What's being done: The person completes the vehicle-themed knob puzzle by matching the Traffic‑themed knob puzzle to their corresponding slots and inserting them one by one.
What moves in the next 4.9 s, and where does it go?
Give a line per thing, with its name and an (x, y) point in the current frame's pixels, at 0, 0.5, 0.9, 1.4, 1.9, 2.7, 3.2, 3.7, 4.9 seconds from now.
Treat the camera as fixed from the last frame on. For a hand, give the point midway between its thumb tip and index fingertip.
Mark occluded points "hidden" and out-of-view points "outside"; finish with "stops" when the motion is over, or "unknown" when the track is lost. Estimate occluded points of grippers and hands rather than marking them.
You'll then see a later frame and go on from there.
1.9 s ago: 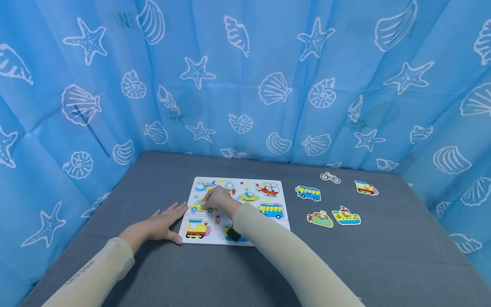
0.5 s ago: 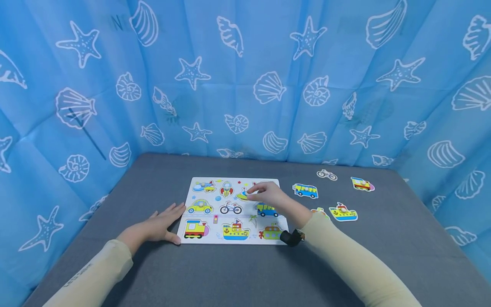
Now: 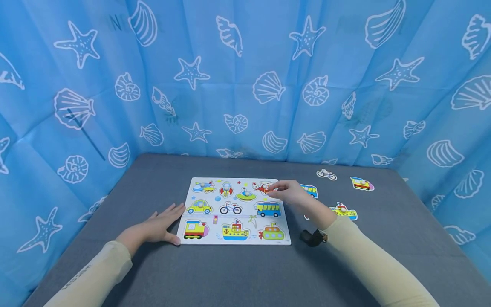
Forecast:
bicycle puzzle piece: (326, 174) (326, 174) (326, 174) (326, 174) (326, 174) (323, 173) (323, 175) hidden (306, 176)
right hand: (273, 192) (289, 187) (303, 183) (325, 169) (331, 169) (331, 170) (333, 175) unknown

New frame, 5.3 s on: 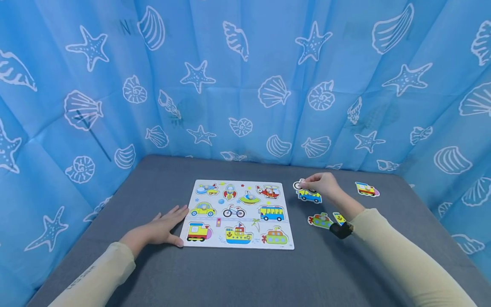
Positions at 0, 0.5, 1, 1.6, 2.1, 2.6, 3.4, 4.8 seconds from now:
bicycle puzzle piece: (304, 185) (297, 190) (288, 192) (274, 197) (265, 200) (255, 204) (239, 209) (234, 211)
right hand: (306, 185) (298, 189) (290, 192) (275, 197) (267, 201) (257, 204) (241, 210) (250, 200)

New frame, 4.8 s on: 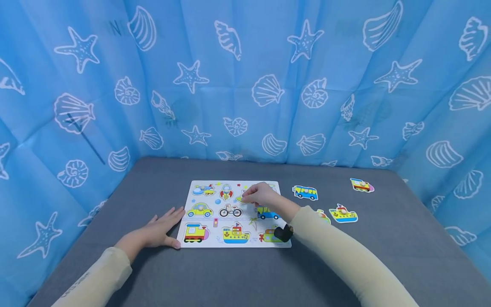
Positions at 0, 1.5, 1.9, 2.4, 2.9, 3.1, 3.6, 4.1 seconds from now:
right hand: (246, 199) (310, 187) (311, 191) (311, 192) (310, 192) (310, 192) (307, 193) (304, 194)

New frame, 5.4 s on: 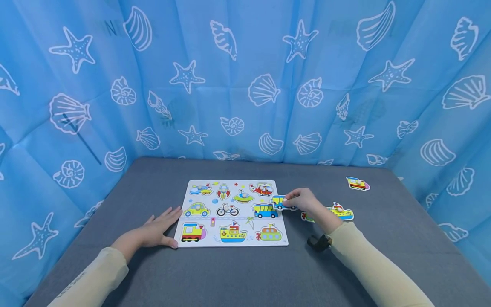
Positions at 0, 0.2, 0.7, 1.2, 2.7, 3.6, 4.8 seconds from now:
blue bus puzzle piece: (285, 203) (282, 205) (276, 208) (270, 210) (265, 211) stops
right hand: (289, 202) (286, 204) (281, 207) (274, 209) (278, 205) (304, 200) (343, 187)

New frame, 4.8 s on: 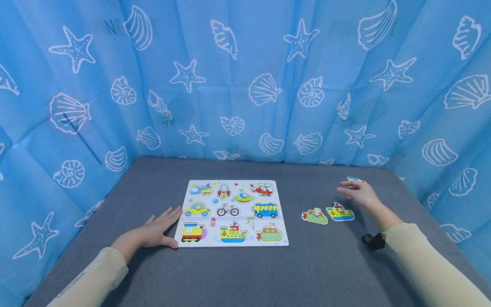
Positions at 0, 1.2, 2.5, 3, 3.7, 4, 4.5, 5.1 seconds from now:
train puzzle piece: (357, 182) (360, 184) hidden (350, 188) (331, 191) (321, 194) (303, 199) (287, 207)
right hand: (344, 187) (364, 184) unknown

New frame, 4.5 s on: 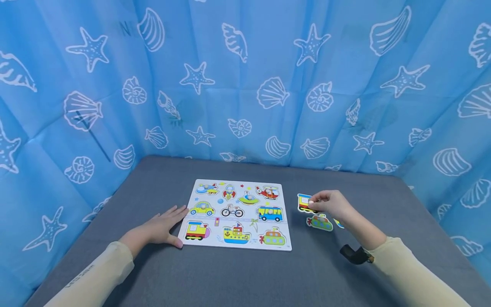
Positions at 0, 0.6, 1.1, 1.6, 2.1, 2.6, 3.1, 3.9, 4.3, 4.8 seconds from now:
train puzzle piece: (310, 204) (293, 211) (277, 217) (265, 222) (253, 226) (242, 228) (228, 231) (209, 233) (200, 231) (196, 229)
right hand: (314, 205) (295, 212) (280, 217) (267, 223) (256, 227) (245, 229) (231, 232) (212, 234) (204, 233) (199, 231)

